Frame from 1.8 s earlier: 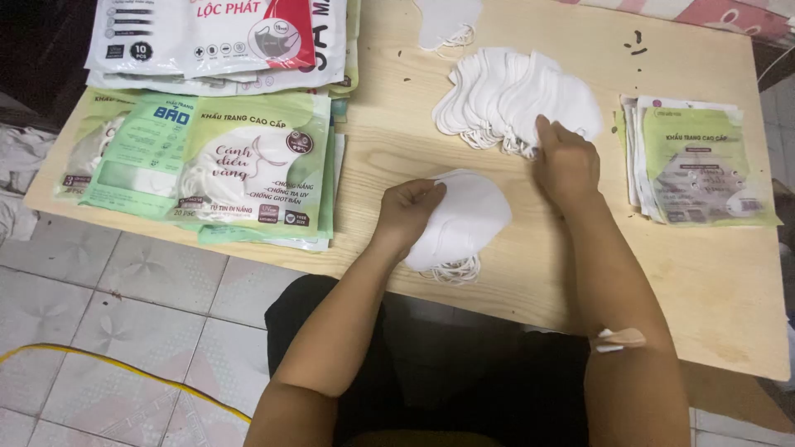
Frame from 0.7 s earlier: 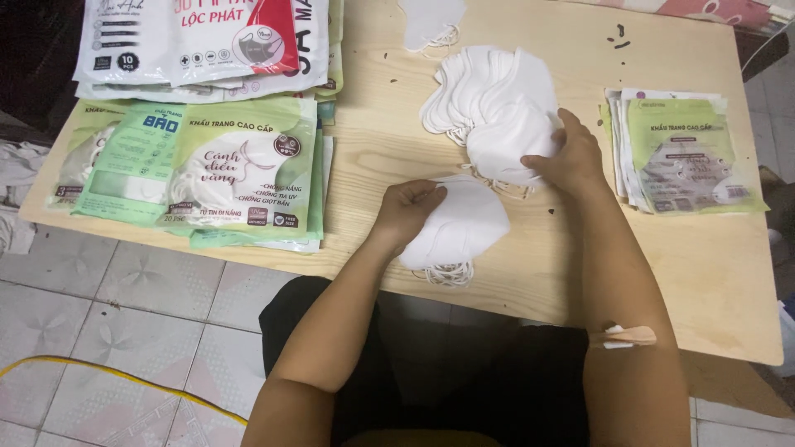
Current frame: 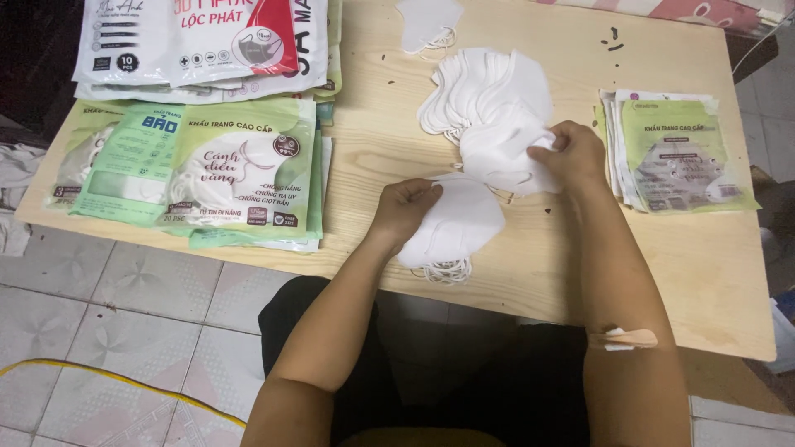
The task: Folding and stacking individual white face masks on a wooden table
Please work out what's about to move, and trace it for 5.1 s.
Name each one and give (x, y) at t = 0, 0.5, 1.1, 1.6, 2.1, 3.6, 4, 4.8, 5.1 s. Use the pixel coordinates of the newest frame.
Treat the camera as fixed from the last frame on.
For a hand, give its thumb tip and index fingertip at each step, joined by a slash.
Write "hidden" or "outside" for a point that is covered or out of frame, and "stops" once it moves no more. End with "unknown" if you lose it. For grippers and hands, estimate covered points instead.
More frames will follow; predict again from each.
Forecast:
white face mask: (509, 154) (536, 165) (462, 216) hidden hidden hidden hidden hidden hidden
white face mask: hidden hidden (506, 139) (506, 139) (507, 150) (459, 210) hidden hidden hidden
white face mask: hidden hidden hidden hidden hidden (512, 139) (506, 147) (526, 144) (466, 204)
right hand: (531, 152)/(549, 137) (564, 119)/(566, 116) (464, 182)/(461, 177) (494, 155)/(493, 148) (525, 164)/(561, 121) (462, 185)/(463, 181) (531, 145)/(541, 136) (578, 105)/(584, 105) (479, 164)/(483, 161)

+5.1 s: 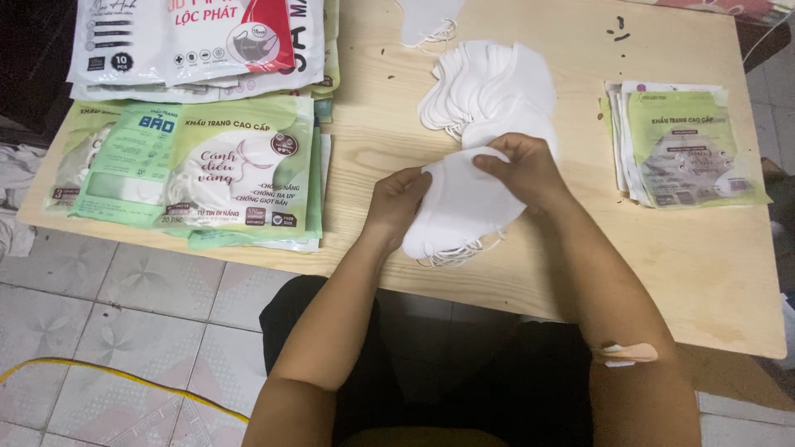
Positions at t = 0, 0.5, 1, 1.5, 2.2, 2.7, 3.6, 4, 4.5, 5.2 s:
white face mask: (509, 129) (509, 129) (509, 129) (507, 145) (487, 183) (455, 206) hidden hidden hidden hidden
white face mask: hidden hidden hidden hidden hidden (508, 133) (506, 141) (527, 126) (459, 204) hidden
right hand: (479, 160)/(483, 156) (461, 173)/(465, 168) (492, 142)/(496, 139) (526, 156)/(562, 122) (507, 148)/(511, 141) (467, 173)/(468, 169) (530, 150)/(560, 120) (572, 98)/(580, 95) (472, 170)/(471, 165) (527, 141)/(548, 125)

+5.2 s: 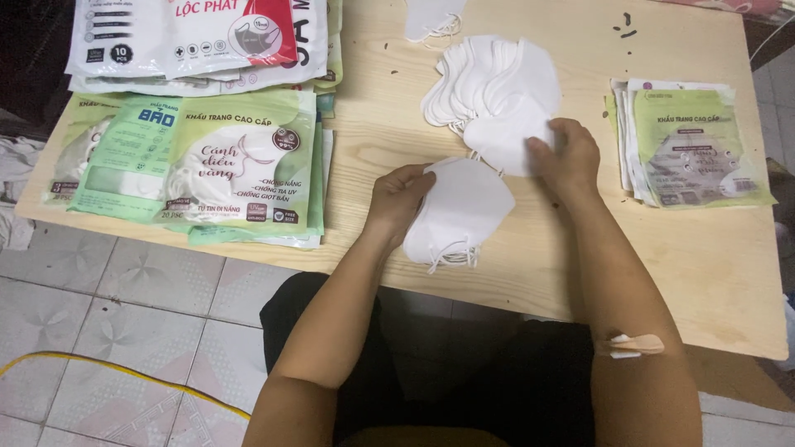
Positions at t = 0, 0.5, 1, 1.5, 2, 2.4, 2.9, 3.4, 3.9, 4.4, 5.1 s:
white face mask: (509, 135) (505, 139) (527, 120) (468, 199) (463, 203) (470, 205) (463, 209) hidden hidden hidden hidden
white face mask: hidden hidden hidden hidden hidden hidden (525, 86) (525, 86) (518, 82) (489, 107) (461, 113)
right hand: (531, 139)/(553, 123) (542, 129)/(554, 123) (571, 108)/(589, 87) (488, 166)/(485, 152) (482, 173)/(481, 160) (486, 172)/(484, 159) (471, 179)/(473, 169) (490, 155)/(484, 155) (545, 80)/(574, 63) (486, 90)/(519, 67) (485, 127)/(512, 94)

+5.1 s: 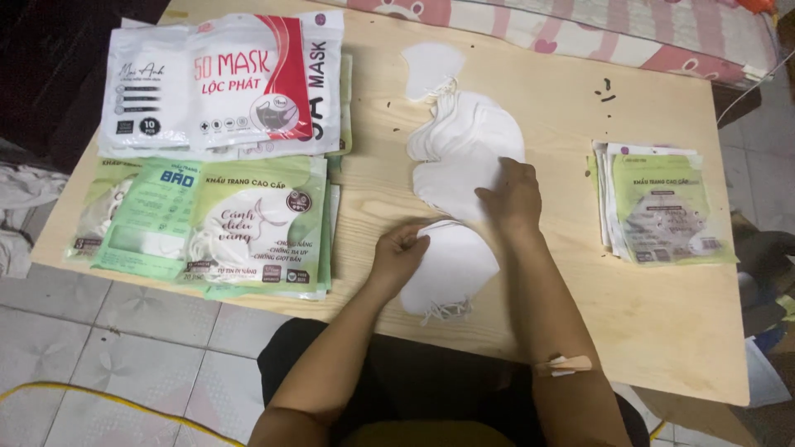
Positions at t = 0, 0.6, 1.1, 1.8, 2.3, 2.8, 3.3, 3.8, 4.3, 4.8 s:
stack of white face masks: (450, 267) (443, 285) (448, 272) (453, 268) (455, 269) (455, 268) (454, 268) (448, 276) (452, 271) (452, 268)
white face mask: (458, 183) (479, 254) (452, 272) hidden hidden hidden hidden hidden hidden hidden
white face mask: hidden (457, 185) (457, 185) (457, 186) (458, 188) (457, 185) (455, 186) (477, 264) (454, 269) hidden
right hand: (479, 192)/(504, 162) (507, 207)/(511, 198) (466, 238)/(466, 230) (478, 190)/(502, 172) (495, 177)/(506, 176) (474, 191)/(497, 168) (476, 186)/(492, 176) (492, 227)/(486, 218) (459, 237)/(457, 235) (479, 176)/(505, 149)

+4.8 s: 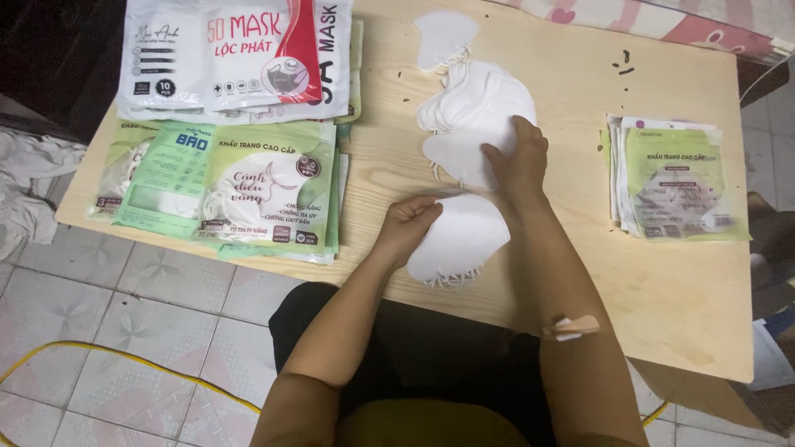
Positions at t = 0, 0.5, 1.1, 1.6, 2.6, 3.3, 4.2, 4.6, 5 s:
white face mask: (468, 155) (501, 150) (465, 237) (459, 245) hidden hidden hidden hidden hidden
white face mask: hidden hidden (493, 135) (493, 135) (479, 168) (477, 237) hidden hidden hidden
white face mask: hidden hidden hidden hidden hidden (484, 171) (484, 171) (482, 172) (515, 172)
right hand: (488, 146)/(516, 119) (536, 129)/(540, 124) (469, 210)/(470, 203) (470, 223)/(476, 188) (509, 162)/(519, 150) (494, 209)/(502, 198) (506, 171)/(514, 162) (506, 171)/(526, 151) (531, 172)/(560, 152)

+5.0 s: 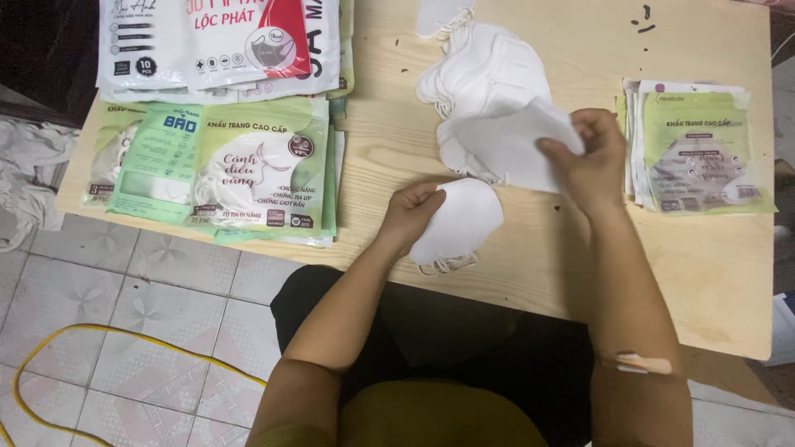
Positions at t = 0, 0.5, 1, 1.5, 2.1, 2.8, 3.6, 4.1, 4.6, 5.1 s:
white face mask: (518, 147) (467, 219) (461, 224) (450, 224) (449, 230) (461, 229) hidden hidden hidden hidden
white face mask: hidden (488, 140) (488, 140) (488, 140) (488, 140) (488, 140) (486, 146) (484, 147) (482, 160) (520, 147)
right hand: (537, 146)/(569, 123) (479, 190)/(479, 177) (468, 199)/(466, 189) (469, 195)/(465, 179) (463, 208)/(466, 199) (466, 204)/(470, 194) (515, 161)/(549, 123) (510, 163)/(538, 128) (515, 162)/(527, 133) (564, 140)/(569, 139)

